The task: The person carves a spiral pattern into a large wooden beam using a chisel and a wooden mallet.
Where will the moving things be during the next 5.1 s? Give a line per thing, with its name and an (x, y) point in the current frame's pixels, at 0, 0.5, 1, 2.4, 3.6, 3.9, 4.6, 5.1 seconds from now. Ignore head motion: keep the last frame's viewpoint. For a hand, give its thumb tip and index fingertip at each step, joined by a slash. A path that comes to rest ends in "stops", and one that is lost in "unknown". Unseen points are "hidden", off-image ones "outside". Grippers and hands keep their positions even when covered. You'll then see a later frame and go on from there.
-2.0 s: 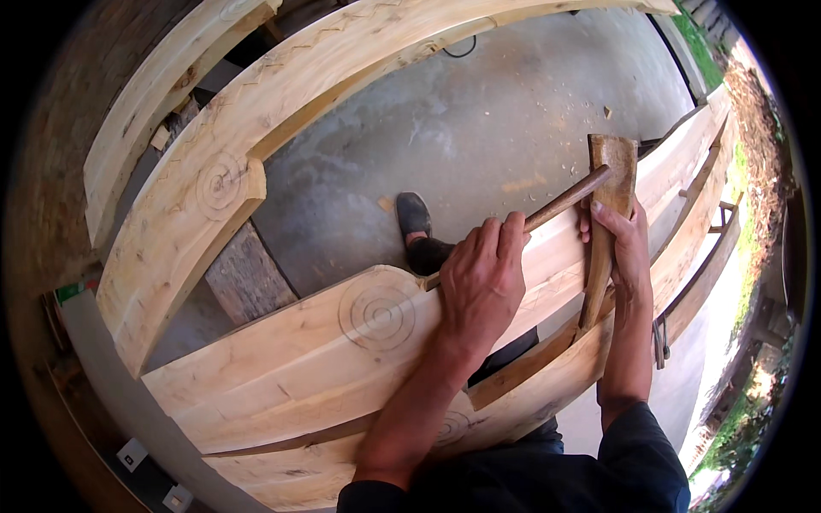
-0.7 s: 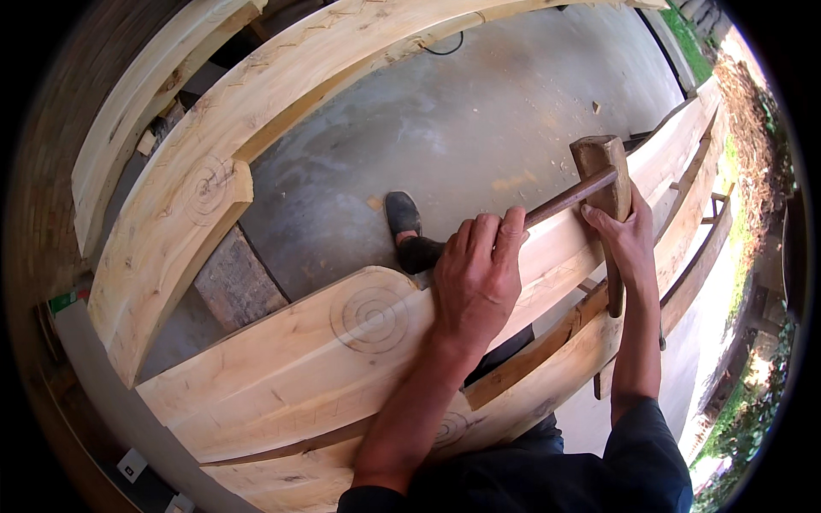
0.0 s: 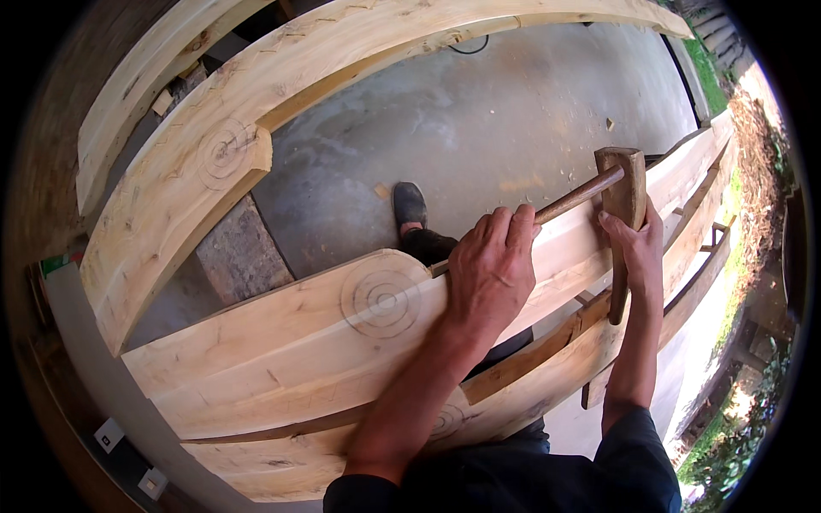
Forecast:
wooden mallet: (625, 218) (630, 203) (608, 205) (562, 153) (327, 25) (325, 37) (335, 9) (329, 32)
long wooden-handled flat chisel: (539, 217) (534, 215) (400, 151) (359, 166) (362, 173) (369, 171) (365, 166) (372, 159)
left hand: (527, 229)/(530, 211) (524, 228)/(527, 209) (424, 188)/(427, 166) (392, 188)/(383, 188) (395, 196)/(388, 200) (400, 198)/(392, 199) (399, 190)/(390, 194) (408, 194)/(401, 196)
right hand: (608, 211)/(617, 189) (611, 205)/(618, 183) (587, 206)/(597, 183) (551, 175)/(552, 125) (378, 33)/(325, 7) (379, 32)/(335, 12) (367, 32)/outside (357, 22)/outside

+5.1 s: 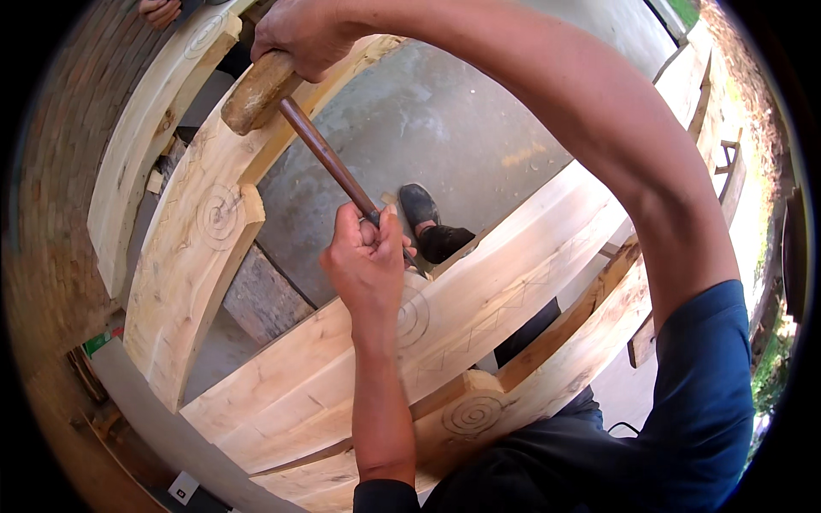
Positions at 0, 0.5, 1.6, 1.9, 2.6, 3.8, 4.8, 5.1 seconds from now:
wooden mallet: (272, 82) (281, 34) (317, 12) (335, 55) (298, 55) (345, 70) (331, 37) outside
long wooden-handled flat chisel: (349, 186) (358, 184) (318, 209) (345, 185) (368, 180) (350, 197) (370, 181) (368, 173)
left hand: (391, 209)/(386, 212) (397, 205)/(393, 212) (367, 214)/(365, 217) (388, 204)/(381, 211) (403, 203)/(402, 212) (384, 207)/(383, 221) (402, 201)/(402, 212) (405, 203)/(405, 216)
right hand: (292, 65)/(264, 47) (324, 37)/(289, 22) (341, 40)/(316, 5) (360, 81)/(333, 47) (346, 54)/(308, 39) (366, 95)/(344, 57) (362, 45)/(342, 27) (350, 9)/outside

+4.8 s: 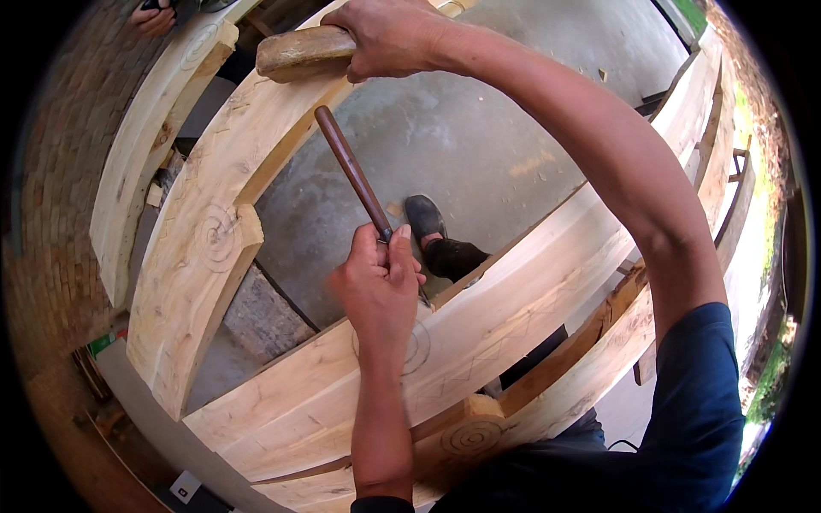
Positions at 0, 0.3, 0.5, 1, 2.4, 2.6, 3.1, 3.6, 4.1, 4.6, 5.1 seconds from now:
wooden mallet: (327, 49) outside (340, 68) (357, 12) (314, 85) (310, 14) (286, 48) (291, 80) (307, 33) (305, 57) (304, 25)
long wooden-handled flat chisel: (371, 205) (368, 197) (366, 199) (369, 194) (348, 214) (355, 208) (349, 217) (353, 217) (331, 222) (357, 212) (364, 206)
left hand: (403, 228)/(404, 237) (407, 230)/(407, 242) (405, 232)/(405, 244) (408, 235)/(407, 241) (385, 233)/(384, 241) (390, 230)/(391, 246) (385, 234)/(388, 248) (390, 238)/(389, 258) (367, 234)/(372, 249) (390, 231)/(391, 242) (397, 230)/(398, 242)
right hand: (360, 57)/(340, 37) (346, 19)/outside (385, 73)/(332, 52) (375, 45)/(361, 13) (370, 105)/(343, 90) (349, 54)/(325, 30) (337, 54)/(312, 35) (345, 65)/(308, 55) (346, 45)/(324, 25) (347, 68)/(319, 45) (346, 29)/(315, 12)

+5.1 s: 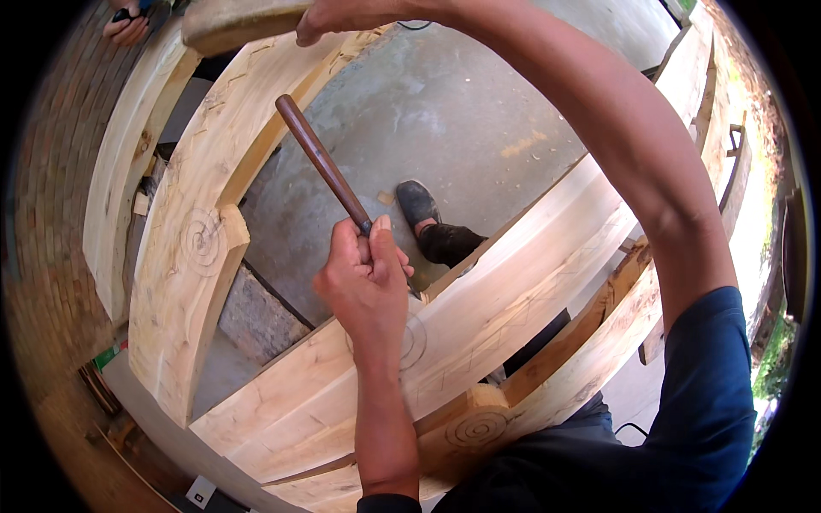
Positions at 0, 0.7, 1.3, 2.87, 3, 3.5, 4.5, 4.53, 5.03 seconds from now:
wooden mallet: (269, 18) (294, 72) (303, 69) (312, 19) (488, 32) (347, 20) (646, 136) (644, 135) (625, 128)
long wooden-handled flat chisel: (346, 198) (340, 206) (348, 198) (362, 195) (363, 189) (360, 193) (526, 188) (521, 185) (512, 192)
left hand: (383, 221)/(385, 233) (380, 226)/(384, 247) (388, 225)/(390, 243) (396, 220)/(397, 241) (397, 217)/(398, 239) (394, 221)/(397, 243) (516, 204)/(511, 168) (516, 204)/(510, 169) (513, 208)/(500, 180)
right hand: (313, 17)/(281, 3) (335, 42)/(315, 43) (349, 37)/(317, 31) (355, 27)/(330, 2) outside (394, 19)/(356, 3) (635, 120)/(626, 121) (633, 121)/(625, 122) (612, 121)/(609, 119)

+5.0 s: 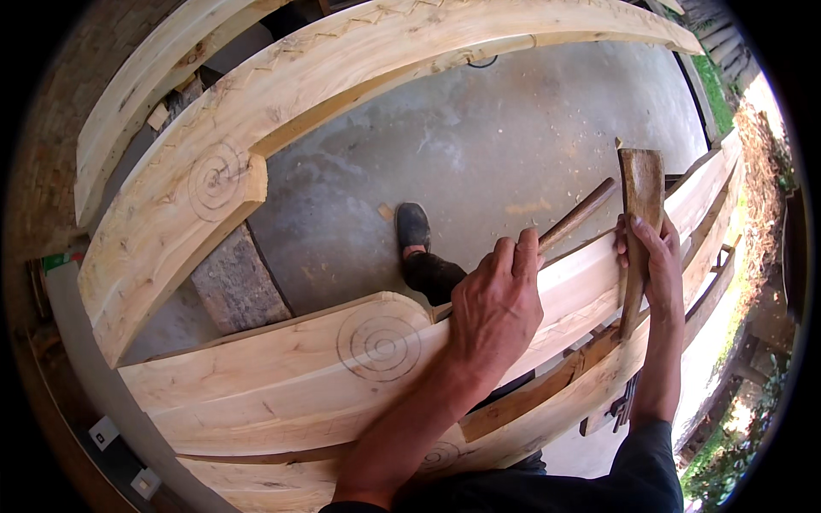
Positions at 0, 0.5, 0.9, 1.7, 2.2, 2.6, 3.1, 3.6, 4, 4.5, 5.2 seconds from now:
wooden mallet: (641, 224) (643, 205) (639, 212) (640, 203) (624, 206) (616, 212) (616, 248) (585, 330) (595, 358) stops
long wooden-handled flat chisel: (539, 246) (525, 249) (539, 245) (545, 230) (561, 222) (225, 263) (330, 454) outside outside outside (563, 502)
left hand: (534, 260)/(533, 233) (533, 262)/(528, 238) (530, 257)/(536, 230) (524, 253)/(522, 230) (508, 241)/(515, 209) (284, 288)/(275, 246) (339, 470)/(324, 452) (384, 506)/(374, 496) outside/(425, 512) (455, 509)/(457, 509) (494, 509)/(493, 507)
right hand: (634, 215)/(630, 212) (628, 222)/(636, 181) (623, 226)/(632, 192) (619, 222)/(630, 182) (606, 214)/(619, 183) (598, 226)/(611, 199) (603, 271)/(625, 231) (577, 348)/(615, 317) (510, 461)/(517, 450) (511, 485)/(519, 475) (539, 468)/(545, 460)

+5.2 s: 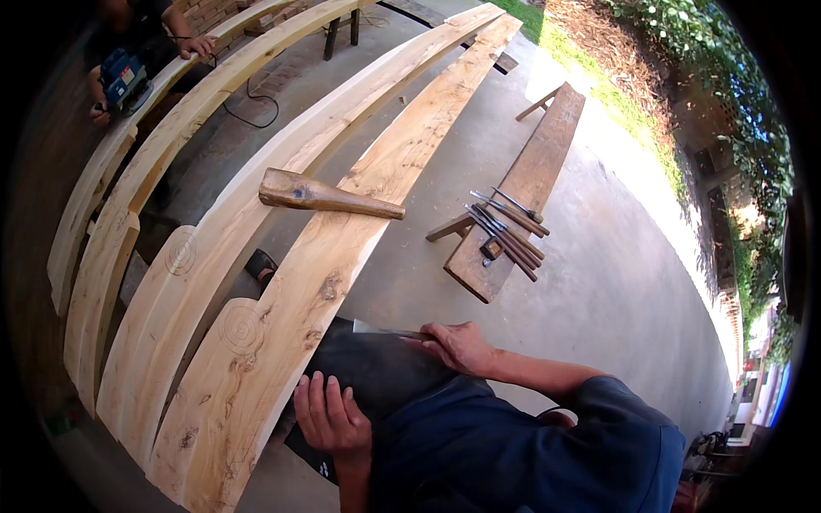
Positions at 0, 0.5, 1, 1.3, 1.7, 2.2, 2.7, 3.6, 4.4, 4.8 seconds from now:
long wooden-handled flat chisel: (417, 336) (478, 249) (490, 234) (497, 240) stops
left hand: (347, 385)/(334, 375) (358, 388)/(357, 381) (363, 387)/(360, 382) (359, 385)/(358, 380) (353, 378)/(353, 373) stops
right hand: (427, 347)/(426, 335) (496, 268)/(500, 262) (515, 245)/(518, 238) (514, 245)/(517, 238) (515, 243)/(517, 236) (519, 228)/(519, 220) (512, 228)/(511, 220) (514, 226)/(518, 229) (527, 217)/(527, 218) (524, 222)/(526, 224)

